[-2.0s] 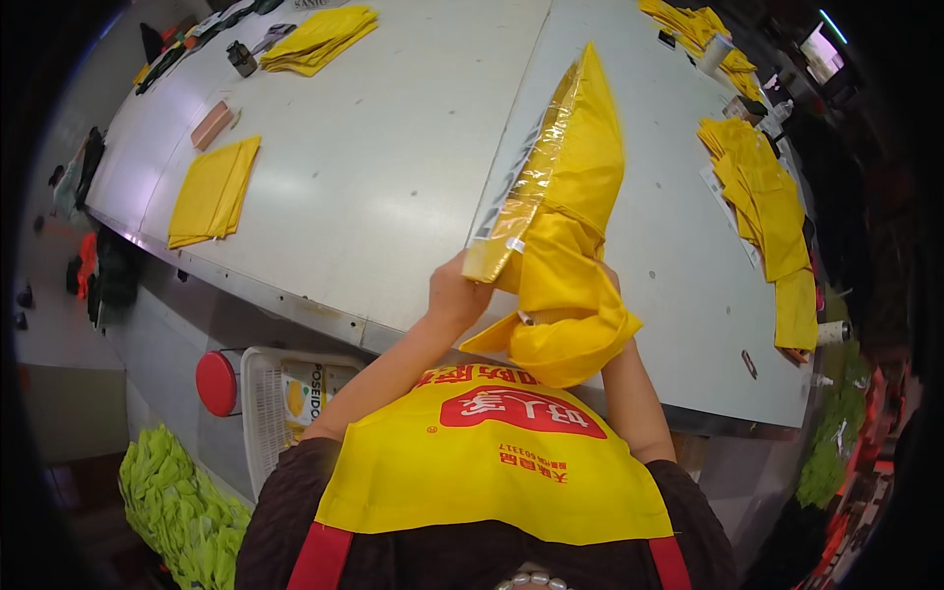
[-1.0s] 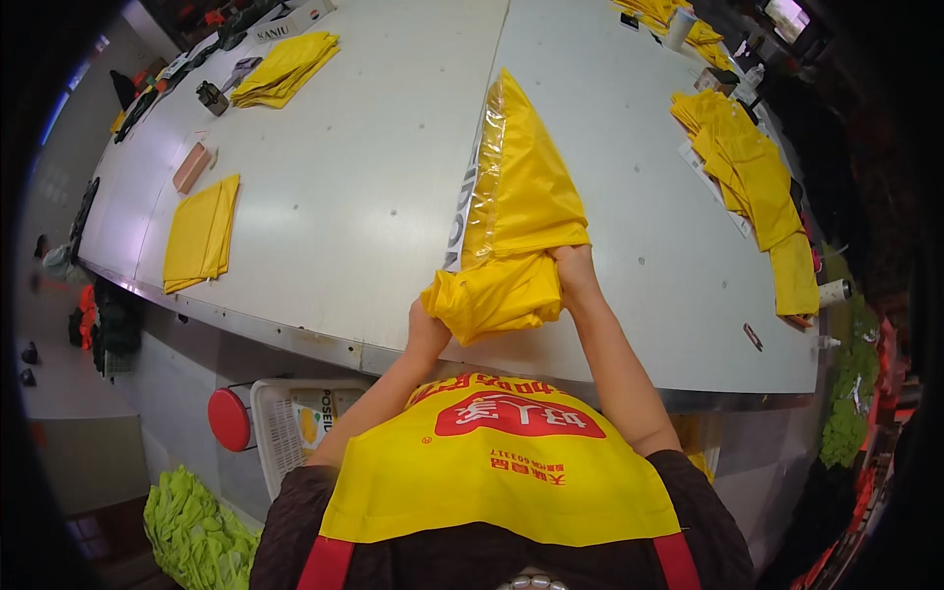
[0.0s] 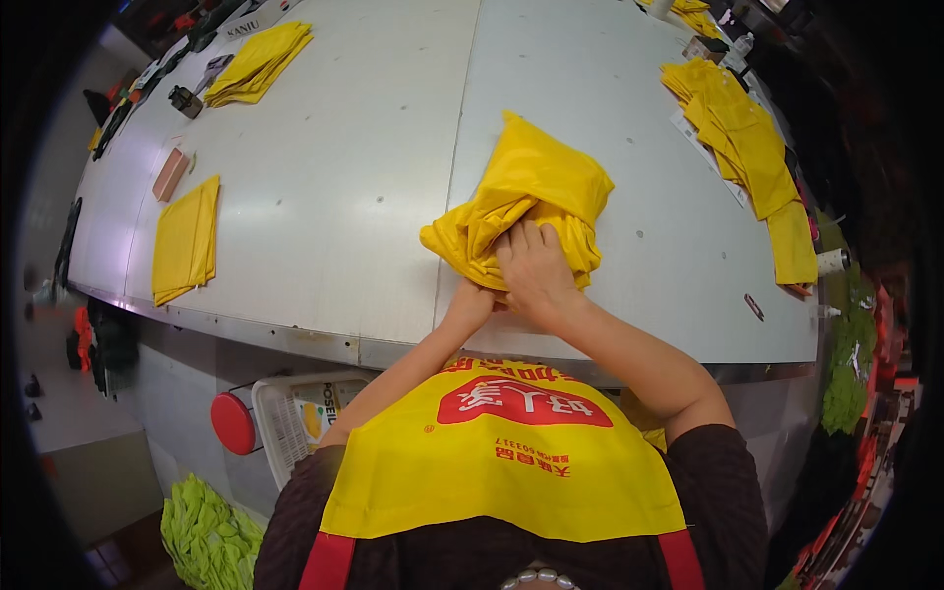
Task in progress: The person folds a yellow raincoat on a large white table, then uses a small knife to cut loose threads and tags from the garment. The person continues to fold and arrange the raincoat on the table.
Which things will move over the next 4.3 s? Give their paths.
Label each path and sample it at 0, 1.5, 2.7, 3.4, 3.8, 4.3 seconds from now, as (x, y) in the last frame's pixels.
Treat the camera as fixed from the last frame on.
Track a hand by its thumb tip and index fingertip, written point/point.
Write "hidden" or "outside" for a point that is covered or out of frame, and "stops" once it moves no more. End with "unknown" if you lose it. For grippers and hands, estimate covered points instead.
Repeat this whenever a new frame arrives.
yellow zip pouch with clear POSEIDON front: (538, 177) (556, 162) (540, 154) (554, 174) (554, 173) (548, 168)
folded yellow raincoat: (519, 243) (606, 242) (596, 232) (539, 254) (550, 248) (497, 233)
left hand: (499, 279)/(503, 265) (571, 241)/(555, 242) (556, 227)/(537, 228) (491, 241)/(499, 196) (486, 230)/(490, 191) (547, 273)/(567, 225)
right hand: (511, 285)/(511, 245) (570, 174)/(566, 155) (510, 186)/(520, 160) (549, 244)/(573, 220) (606, 261)/(606, 250) (571, 235)/(566, 244)

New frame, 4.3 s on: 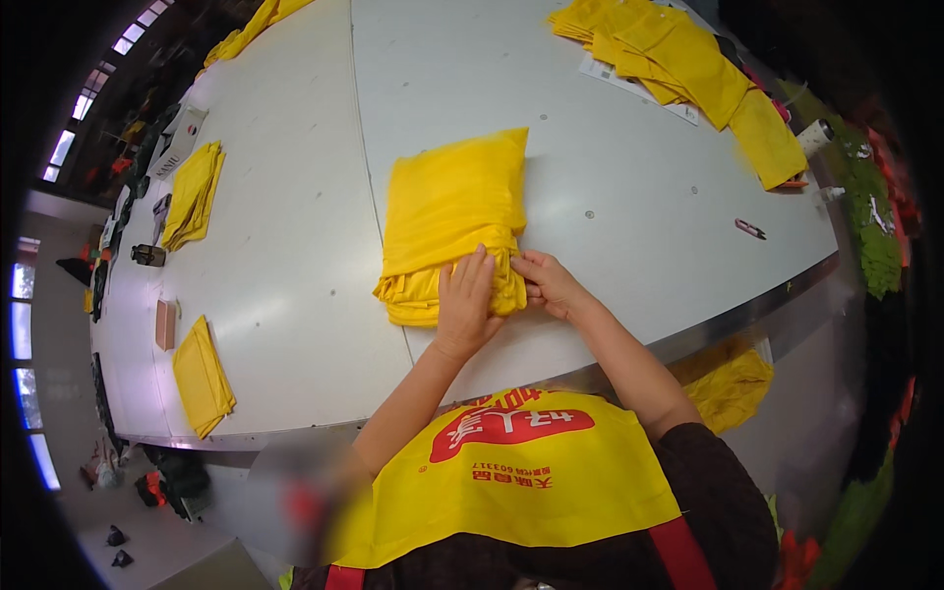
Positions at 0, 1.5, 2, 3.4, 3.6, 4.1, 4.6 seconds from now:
yellow zip pouch with clear POSEIDON front: (457, 204) (481, 214) (472, 232) (473, 208) (471, 208) (465, 212) (472, 205)
folded yellow raincoat: (435, 292) (485, 299) (473, 301) (456, 257) (455, 257) (464, 250) (451, 256)
left hand: (501, 307)/(494, 258) (420, 284)/(413, 272) (409, 315)/(414, 298) (433, 300)/(445, 293) (433, 295)/(446, 287) (420, 323)/(434, 321) (464, 291)/(465, 282)
right hand: (512, 258)/(511, 268) (549, 275)/(540, 266) (474, 319)/(448, 304) (463, 263)/(450, 251) (468, 273)/(457, 256) (472, 260)/(460, 244) (467, 267)/(441, 249)

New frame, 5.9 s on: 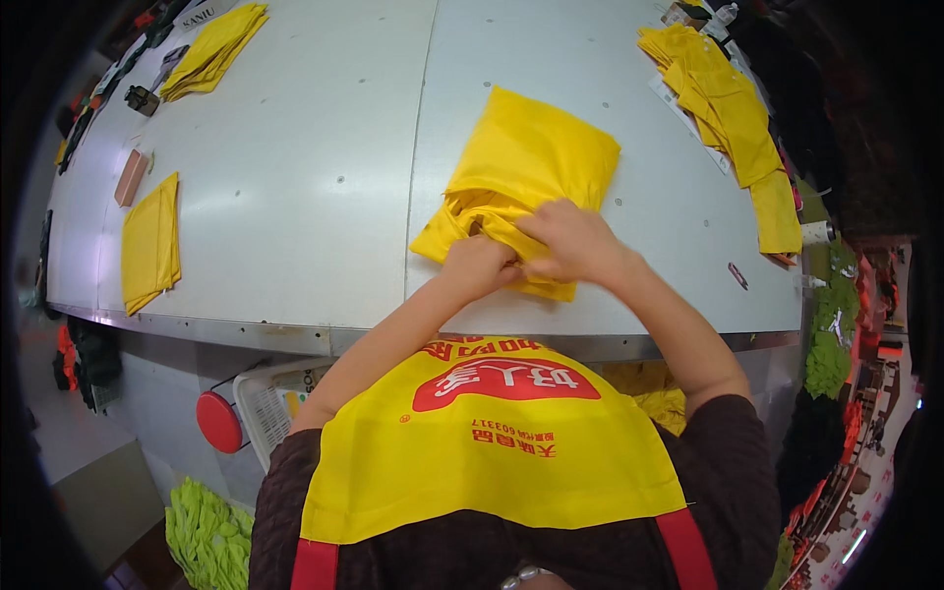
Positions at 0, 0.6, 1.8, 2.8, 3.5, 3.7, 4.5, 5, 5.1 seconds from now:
yellow zip pouch with clear POSEIDON front: (531, 162) (521, 169) (530, 196) (530, 192) (526, 190) (527, 190) (521, 186) (511, 185) (510, 189)
left hand: (521, 273)/(507, 267) (544, 283)/(545, 271) (509, 238)/(497, 236) (510, 241)/(497, 242) (516, 250)/(499, 253) (518, 248)/(498, 253) (570, 275)/(576, 259) (577, 259)/(570, 245) (579, 253)/(571, 246)
right hand: (532, 257)/(524, 223) (542, 273)/(536, 271) (582, 260)/(595, 248) (600, 254)/(605, 263) (599, 240)/(609, 244) (605, 238)/(604, 238) (598, 244)/(597, 247) (592, 246)/(585, 247) (585, 253)/(578, 253)

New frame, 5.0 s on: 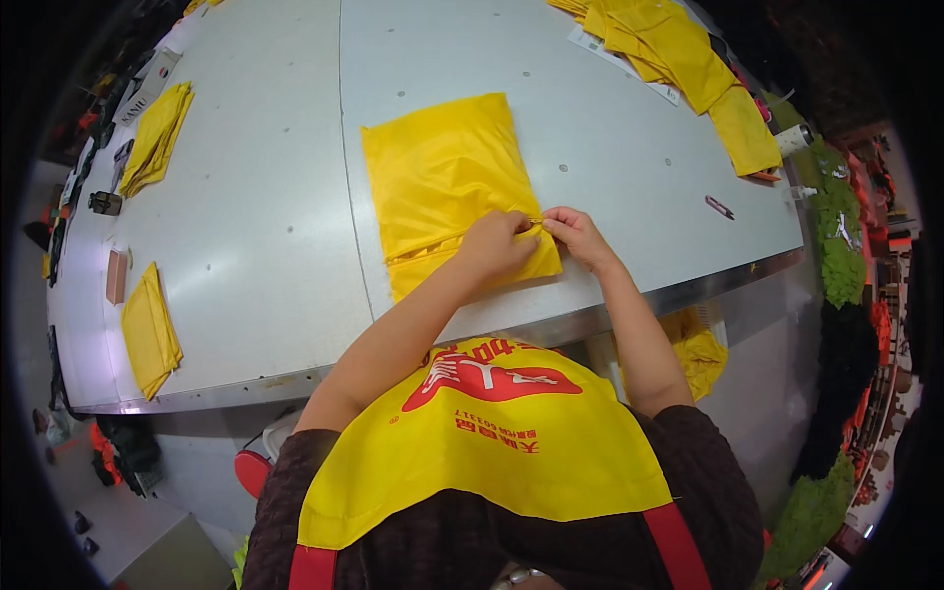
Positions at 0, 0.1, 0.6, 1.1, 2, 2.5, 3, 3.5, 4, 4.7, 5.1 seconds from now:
yellow zip pouch with clear POSEIDON front: (453, 184) (453, 188) (450, 194) (463, 198) (454, 261) (367, 378) (399, 539) (393, 520) hidden hidden hidden
left hand: (529, 239)/(520, 227) (529, 232)/(521, 228) (527, 232)/(516, 235) (355, 269)/(351, 274) (408, 358)/(385, 351) (375, 470)/(382, 462) (417, 587)/(428, 589) (426, 500)/(429, 499) (359, 421)/(356, 413) (632, 272)/(633, 241) (639, 273)/(629, 238)
right hand: (544, 221)/(538, 223) (539, 229)/(532, 232) (532, 229)/(530, 236) (547, 222)/(543, 227) (499, 192)/(496, 171) (378, 391)/(337, 356) (377, 536)/(359, 528) (401, 441)/(394, 427) (560, 376)/(566, 369) (642, 391)/(645, 389) (660, 377)/(659, 375)

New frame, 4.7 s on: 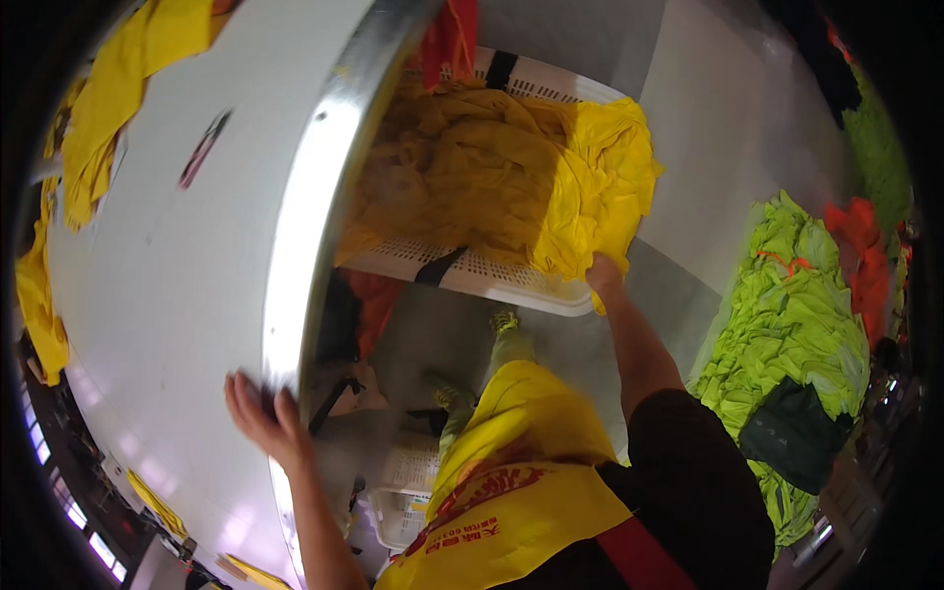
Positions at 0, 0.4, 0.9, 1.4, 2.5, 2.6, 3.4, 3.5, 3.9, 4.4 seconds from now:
loose yellow hooded raincoat: (583, 221) (578, 212) (576, 214) (510, 390) outside outside outside outside outside outside
left hand: (277, 393)/(239, 375) (271, 403)/(233, 383) (267, 399)/(233, 377) (295, 415)/(271, 398) outside outside outside outside outside outside
right hand: (585, 268)/(588, 260) (597, 222)/(595, 220) (593, 228)/(593, 226) (504, 432)/(488, 430) outside outside outside unknown

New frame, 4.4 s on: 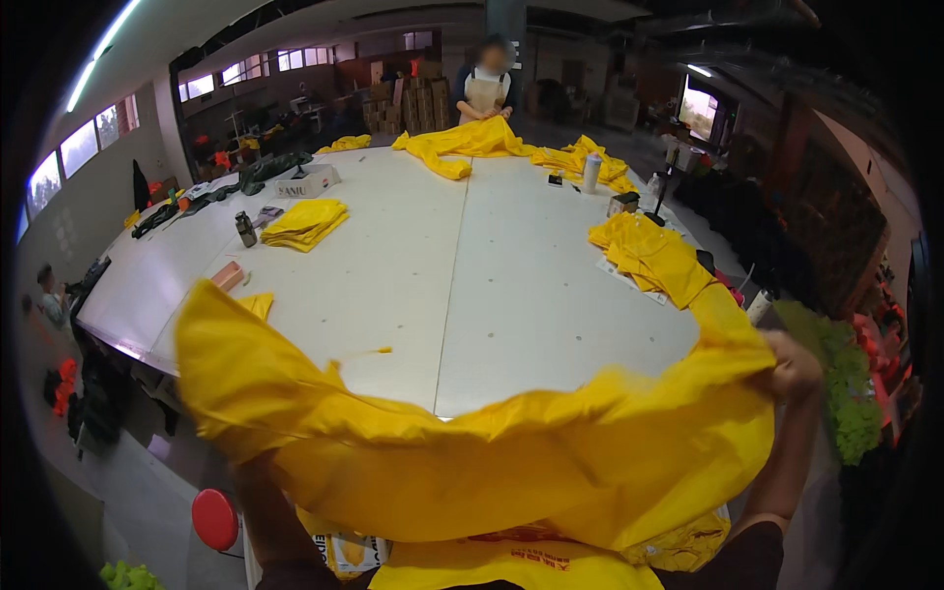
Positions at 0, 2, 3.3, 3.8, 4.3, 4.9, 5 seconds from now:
loose yellow hooded raincoat: (487, 465) (499, 389) (499, 389) (499, 389) (499, 389) (499, 389) (479, 383)
right hand: (745, 377)/(733, 351) (681, 322)/(679, 321) (671, 288)/(667, 283) (616, 246)/(609, 228) (594, 212)/(588, 193) (498, 244)/(504, 237) (486, 247)/(494, 241)

